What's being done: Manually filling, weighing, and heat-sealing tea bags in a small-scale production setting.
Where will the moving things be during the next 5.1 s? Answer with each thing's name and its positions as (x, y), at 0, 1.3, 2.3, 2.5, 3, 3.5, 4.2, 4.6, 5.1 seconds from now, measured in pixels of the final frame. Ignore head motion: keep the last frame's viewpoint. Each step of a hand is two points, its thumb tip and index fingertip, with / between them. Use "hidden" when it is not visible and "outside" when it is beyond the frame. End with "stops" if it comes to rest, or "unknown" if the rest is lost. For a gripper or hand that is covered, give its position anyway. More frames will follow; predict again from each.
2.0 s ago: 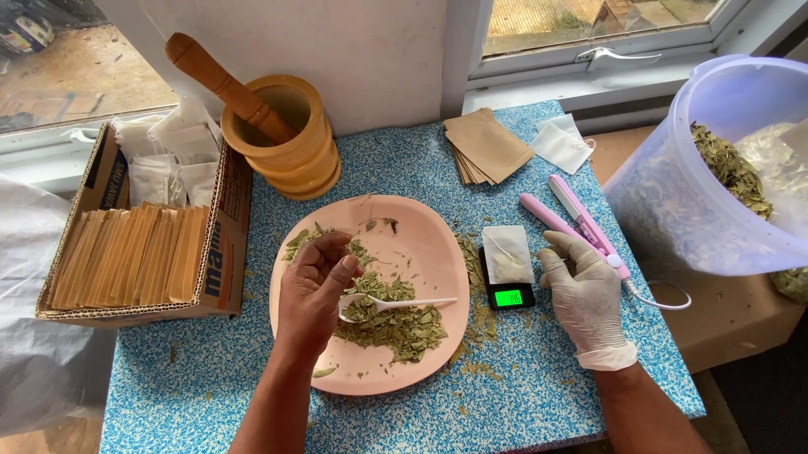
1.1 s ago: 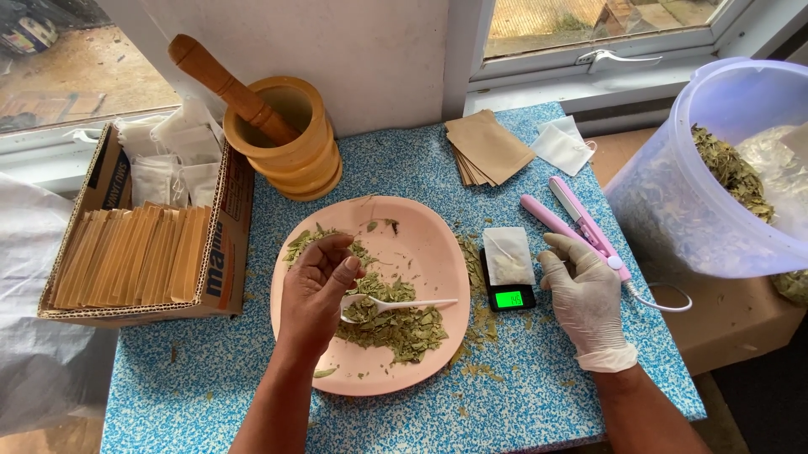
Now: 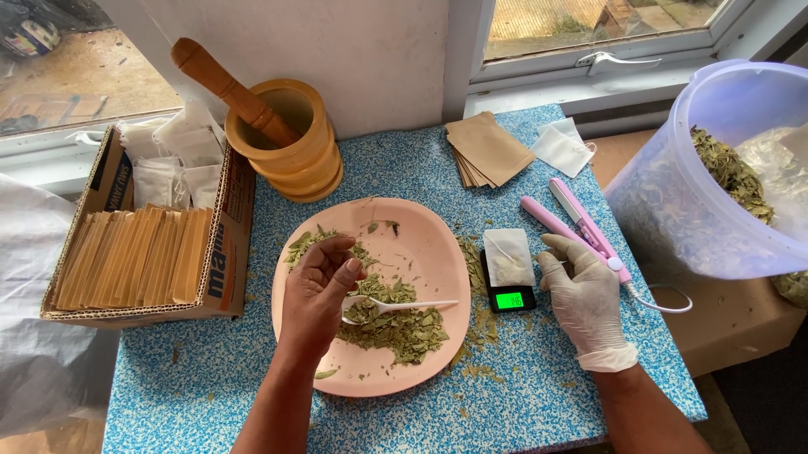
white tea bag with leaves: (508, 257) (413, 270) (328, 262) (331, 258) (358, 268) (368, 266) (361, 252) (368, 261) (374, 260)
white plastic spoon: (394, 306) (394, 306) (382, 316) (379, 309) (409, 240) (389, 263) (402, 247) (392, 258) (401, 261)
left hand: (353, 260)/(354, 241) (369, 298)/(368, 247) (316, 262)/(314, 251) (320, 261)/(317, 251) (343, 272)/(335, 274) (351, 276)/(344, 272) (339, 280)/(325, 241) (338, 283)/(339, 246) (344, 285)/(343, 243)
right hand: (542, 254)/(544, 238) (437, 265)/(434, 229) (406, 313)/(400, 301) (407, 312)/(405, 302) (450, 253)/(441, 230) (437, 266)/(408, 251) (439, 248)/(418, 232) (426, 265)/(414, 247) (421, 273)/(415, 250)

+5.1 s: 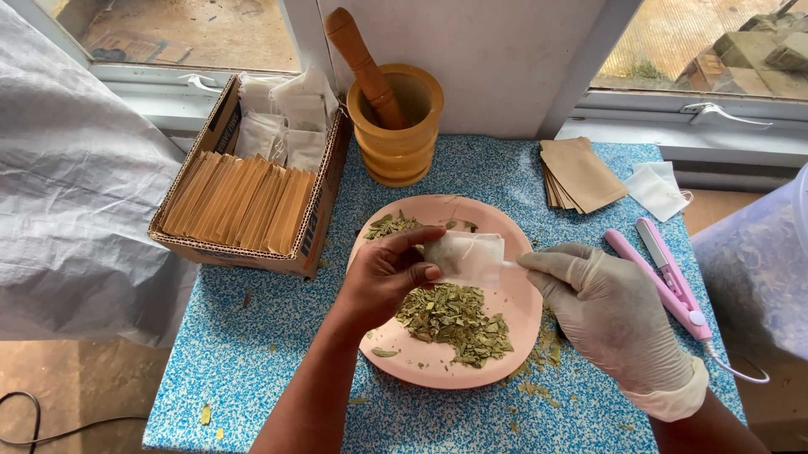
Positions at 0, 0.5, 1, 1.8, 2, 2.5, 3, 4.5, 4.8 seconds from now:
white tea bag with leaves: (465, 257) (463, 253) (463, 260) (460, 261) (455, 259) (450, 257) (431, 241) (459, 260) (460, 260)
white plastic spoon: (506, 264) (506, 264) (503, 267) (499, 272) (496, 270) (498, 270) (521, 260) (462, 302) (462, 302)
left hand: (437, 274)/(441, 233) (434, 272)/(439, 232) (433, 267)/(441, 233) (434, 264)/(440, 231) (428, 263)/(435, 229) (427, 260)/(432, 227) (413, 249)/(409, 211) (447, 264)/(450, 257) (447, 256)/(455, 251)
right hand: (525, 280)/(520, 256) (522, 279)/(514, 262) (518, 286)/(510, 267) (516, 288)/(506, 272) (522, 288)/(513, 272) (528, 289)/(519, 271) (546, 278)/(534, 260) (462, 272)/(472, 227) (464, 268)/(468, 231)

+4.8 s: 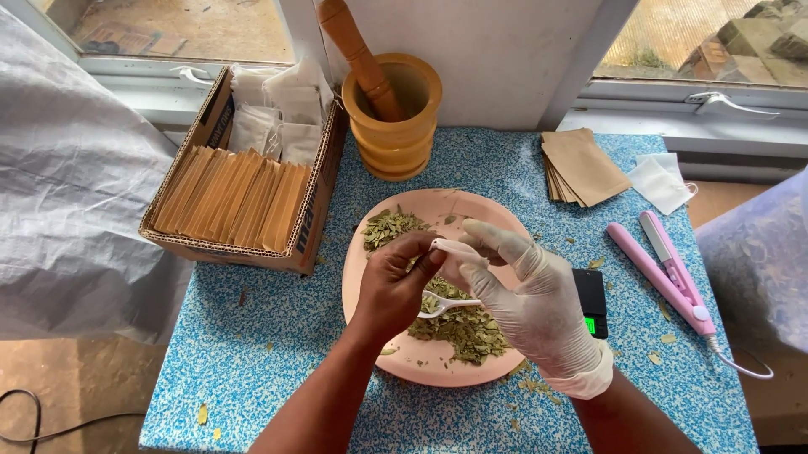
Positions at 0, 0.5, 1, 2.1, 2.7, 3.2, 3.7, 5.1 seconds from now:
white tea bag with leaves: (458, 257) (450, 257) (450, 264) (451, 257) (470, 253) (464, 249) (479, 263) (529, 302)
left hand: (445, 254)/(453, 248) (450, 259)/(447, 252) (449, 259)/(445, 252) (443, 255)/(447, 245) (437, 246)/(435, 239) (453, 262)/(457, 254) (429, 251)/(442, 241) (504, 303)/(501, 278)
right hand: (462, 267)/(466, 228) (458, 266)/(467, 225) (475, 264)/(476, 225) (468, 270)/(471, 227) (489, 247)/(488, 241) (465, 252)/(464, 244) (490, 256)/(493, 249) (550, 289)/(548, 279)

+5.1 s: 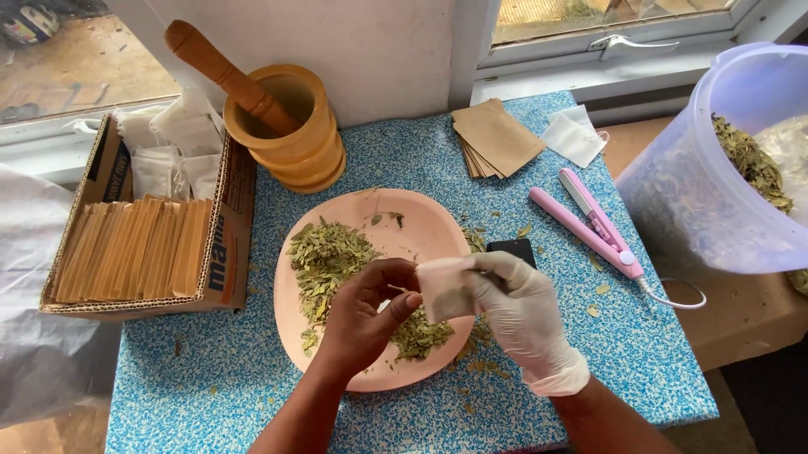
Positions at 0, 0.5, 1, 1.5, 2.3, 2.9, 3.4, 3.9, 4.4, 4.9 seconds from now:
white tea bag with leaves: (446, 289) (407, 290) (381, 273) (383, 275) (387, 276) (389, 280) (385, 278) (383, 280) (394, 285) (412, 294)
small black digital scale: (513, 256) (513, 256) (513, 256) (513, 256) (513, 256) (513, 256) (508, 273) (514, 255) (524, 267) (518, 274)
left hand: (418, 296)/(415, 271) (399, 284)/(397, 269) (376, 268)/(367, 256) (379, 268)/(370, 258) (381, 270)/(371, 259) (383, 276)/(375, 257) (379, 274)/(371, 258) (378, 276)/(370, 260) (390, 281)/(383, 264) (408, 288)/(402, 276)
right hand: (466, 271)/(463, 261) (431, 283)/(419, 267) (554, 274)/(547, 249) (547, 287)/(535, 268) (544, 290)/(532, 273) (470, 290)/(480, 252) (494, 304)/(520, 235) (553, 269)/(482, 249) (515, 296)/(562, 219) (497, 303)/(546, 234)

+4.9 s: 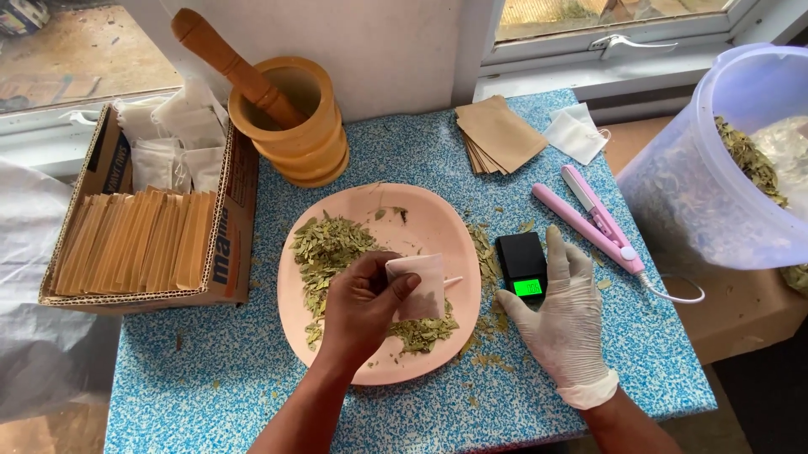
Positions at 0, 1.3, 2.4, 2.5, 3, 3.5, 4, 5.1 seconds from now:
white tea bag with leaves: (418, 286) (429, 289) (534, 230) (536, 233) (529, 242) (529, 242) (531, 244) (427, 265)
left hand: (415, 281)/(408, 269) (427, 285)/(417, 270) (402, 260)/(388, 231) (402, 261)/(389, 233) (400, 261)/(389, 234) (396, 260)/(385, 234) (399, 260)/(388, 235) (431, 289)/(426, 263)
right hand: (502, 296)/(552, 228) (454, 311)/(461, 267) (544, 239)/(559, 203) (555, 249)/(567, 215) (547, 256)/(561, 223) (571, 245)/(575, 226) (548, 248)/(560, 221) (443, 274)/(451, 238)

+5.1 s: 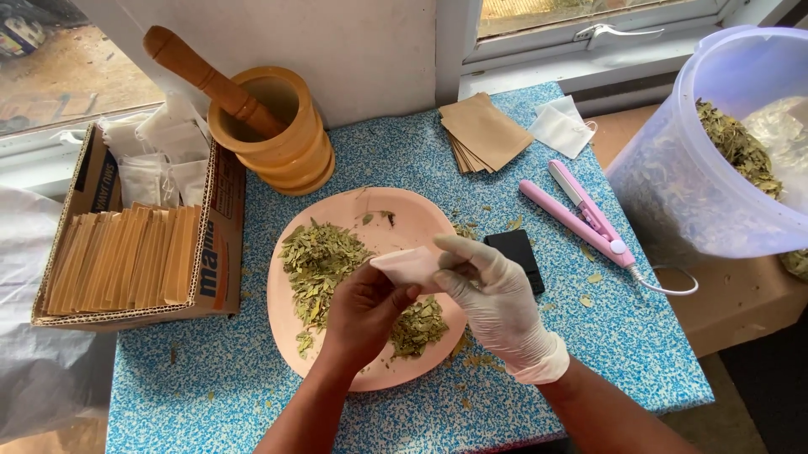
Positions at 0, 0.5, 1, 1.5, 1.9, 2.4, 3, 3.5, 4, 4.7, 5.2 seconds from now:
white tea bag with leaves: (410, 269) (388, 259) (388, 258) (391, 259) (398, 261) (410, 265) (504, 236) (521, 236) (519, 237) (513, 240) (512, 244)
left hand: (416, 293)/(411, 266) (398, 278)/(390, 262) (397, 275)/(388, 265) (398, 277)/(390, 263) (409, 280)/(399, 263) (417, 290)/(407, 266) (400, 279)/(395, 254) stops
right hand: (426, 278)/(432, 241) (551, 250)/(561, 218) (540, 264)/(548, 228) (532, 277)/(537, 230) (537, 260)/(541, 226) (436, 284)/(437, 244) (510, 243)/(520, 199) (533, 244)/(540, 208) (533, 248)/(541, 211) (528, 246)/(535, 214) (538, 242)/(541, 218)

